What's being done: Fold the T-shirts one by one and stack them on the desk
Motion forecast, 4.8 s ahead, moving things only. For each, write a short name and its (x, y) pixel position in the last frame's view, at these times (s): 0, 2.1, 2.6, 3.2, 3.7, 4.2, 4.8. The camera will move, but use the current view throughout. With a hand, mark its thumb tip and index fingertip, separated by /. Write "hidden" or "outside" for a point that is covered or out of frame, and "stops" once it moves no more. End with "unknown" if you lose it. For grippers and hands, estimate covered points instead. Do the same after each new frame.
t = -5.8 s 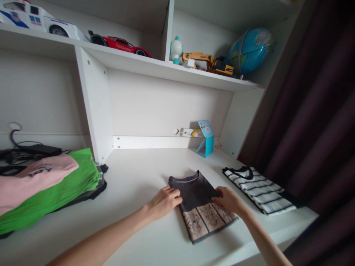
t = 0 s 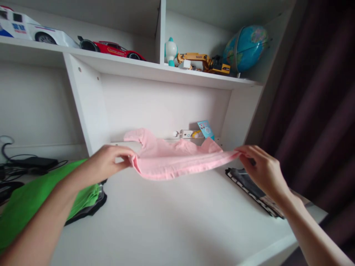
pink T-shirt with lettering: (177, 157) (193, 197) (195, 196) (193, 198) (193, 200) (182, 207) (185, 209)
left hand: (136, 164)/(137, 163) (155, 142)/(152, 144) (169, 148)/(169, 149) (175, 173)/(174, 166) (175, 174)/(174, 166) (158, 160)/(157, 157) (165, 168)/(165, 161)

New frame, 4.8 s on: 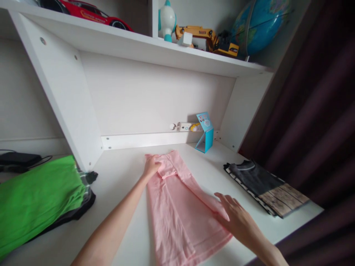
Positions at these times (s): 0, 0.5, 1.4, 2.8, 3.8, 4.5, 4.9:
pink T-shirt with lettering: (180, 207) (182, 206) (175, 206) (183, 222) (173, 192) (178, 204) (180, 201)
left hand: (160, 164)/(161, 157) (158, 165)/(158, 157) (172, 172)/(164, 159) (154, 246)/(157, 247) (148, 173)/(150, 174) (144, 168)/(150, 163) unknown
right hand: (218, 214)/(215, 200) (222, 220)/(215, 217) (196, 220)/(189, 201) (218, 206)/(211, 208) (183, 168)/(185, 168) (196, 218)/(185, 209) (198, 206)/(192, 194)

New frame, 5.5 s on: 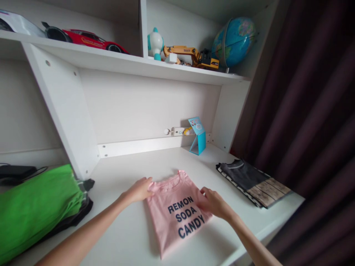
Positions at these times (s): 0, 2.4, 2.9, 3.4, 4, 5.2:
pink T-shirt with lettering: (179, 211) (256, 182) stops
green T-shirt with beer print: (38, 207) (38, 207) (12, 220) (18, 222) (161, 223) (178, 187)
left hand: (151, 193)/(153, 185) (134, 176)/(135, 173) (64, 209)/(54, 208) (45, 175)/(40, 181) (191, 171)/(186, 168) (154, 144)/(157, 142)

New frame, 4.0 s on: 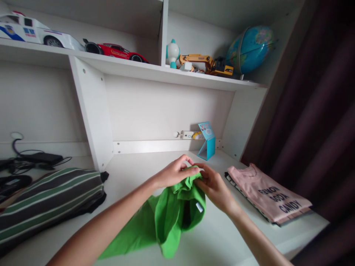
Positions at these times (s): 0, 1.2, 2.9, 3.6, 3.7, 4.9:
green T-shirt with beer print: (169, 214) (185, 188) (152, 196) (175, 202) (176, 204) (172, 193)
left hand: (198, 173)/(194, 169) (166, 144)/(168, 143) (183, 225)/(187, 229) (126, 173)/(124, 173) (138, 173)/(138, 172) (157, 175)/(156, 169)
right hand: (192, 180)/(192, 169) (222, 177)/(218, 167) (172, 202)/(164, 189) (208, 223)/(206, 208) (203, 194)/(202, 188) (149, 239)/(140, 238)

